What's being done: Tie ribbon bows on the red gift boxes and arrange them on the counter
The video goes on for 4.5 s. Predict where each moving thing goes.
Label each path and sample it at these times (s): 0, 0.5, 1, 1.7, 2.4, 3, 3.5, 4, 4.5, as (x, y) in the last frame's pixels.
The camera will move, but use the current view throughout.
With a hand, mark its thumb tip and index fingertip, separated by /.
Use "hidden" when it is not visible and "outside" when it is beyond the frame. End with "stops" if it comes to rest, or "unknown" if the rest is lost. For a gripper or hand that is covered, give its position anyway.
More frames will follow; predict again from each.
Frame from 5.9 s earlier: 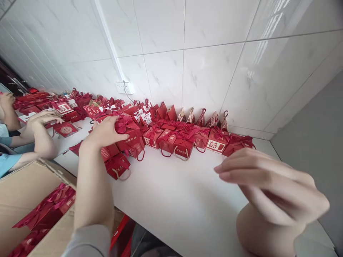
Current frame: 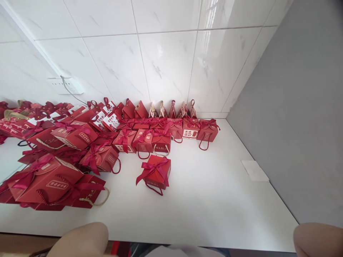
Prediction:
red gift box with round gold emblem and ribbon bow: (158, 172) (158, 172) (158, 172) (161, 173) (159, 173) (162, 176) (162, 176) stops

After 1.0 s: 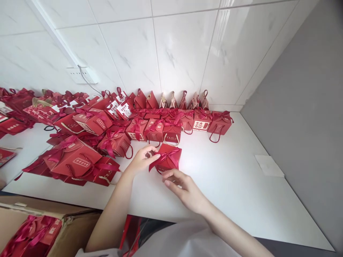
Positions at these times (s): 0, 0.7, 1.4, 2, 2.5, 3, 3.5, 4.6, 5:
red gift box with round gold emblem and ribbon bow: (168, 158) (171, 159) (169, 160) (172, 162) (172, 162) (173, 162) stops
left hand: (160, 155)/(158, 155) (163, 153)/(161, 155) (163, 152)/(160, 158) (171, 155)/(164, 158) (173, 158)/(163, 159) (174, 168)/(167, 158) (174, 159)/(165, 159) (174, 160)/(173, 160) (175, 160)/(173, 160)
right hand: (167, 183)/(164, 180) (164, 176)/(160, 175) (161, 174)/(163, 172) (178, 184)/(171, 178) (170, 190)/(163, 188) (188, 180)/(185, 187) (184, 174)/(187, 181) (181, 155)/(182, 162) (181, 164)/(184, 165)

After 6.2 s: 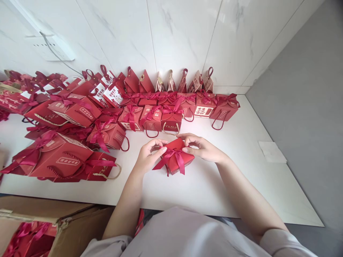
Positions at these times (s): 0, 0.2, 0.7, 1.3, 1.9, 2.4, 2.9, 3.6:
red gift box with round gold emblem and ribbon bow: (176, 156) (175, 156) (176, 153) (181, 127) (173, 132) (186, 129) (184, 126) (165, 124)
left hand: (167, 148)/(162, 151) (163, 146)/(160, 146) (175, 170)/(168, 146) (177, 144)/(164, 121) (159, 134)/(163, 126) (176, 150)/(167, 124) (171, 145)/(172, 128) (150, 129)/(169, 127)
right hand: (184, 149)/(190, 151) (185, 148)/(185, 148) (186, 165)/(181, 141) (185, 140)/(194, 122) (181, 148)/(187, 124) (188, 143)/(189, 128) (190, 140)/(199, 126) (180, 157)/(195, 136)

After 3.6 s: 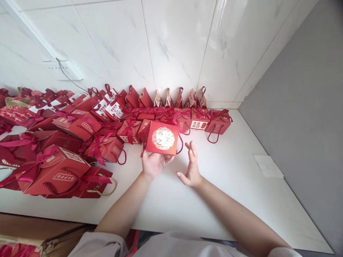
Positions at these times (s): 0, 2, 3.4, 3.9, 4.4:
red gift box with round gold emblem and ribbon bow: (162, 138) (180, 155) hidden (185, 155) (174, 149)
left hand: (148, 143)/(166, 142) (176, 166)/(167, 141) (176, 166)/(169, 145) (175, 165)/(169, 143) (169, 161)/(169, 147)
right hand: (176, 172)/(190, 151) (191, 144)/(177, 145) unknown

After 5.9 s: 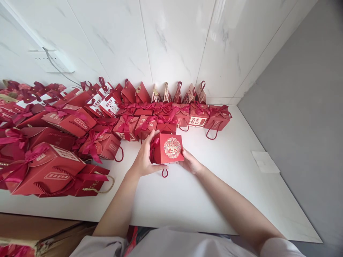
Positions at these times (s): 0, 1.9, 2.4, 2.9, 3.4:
red gift box with round gold emblem and ribbon bow: (168, 148) hidden hidden outside outside
right hand: (181, 150)/(170, 143) (177, 155)/(171, 153) stops

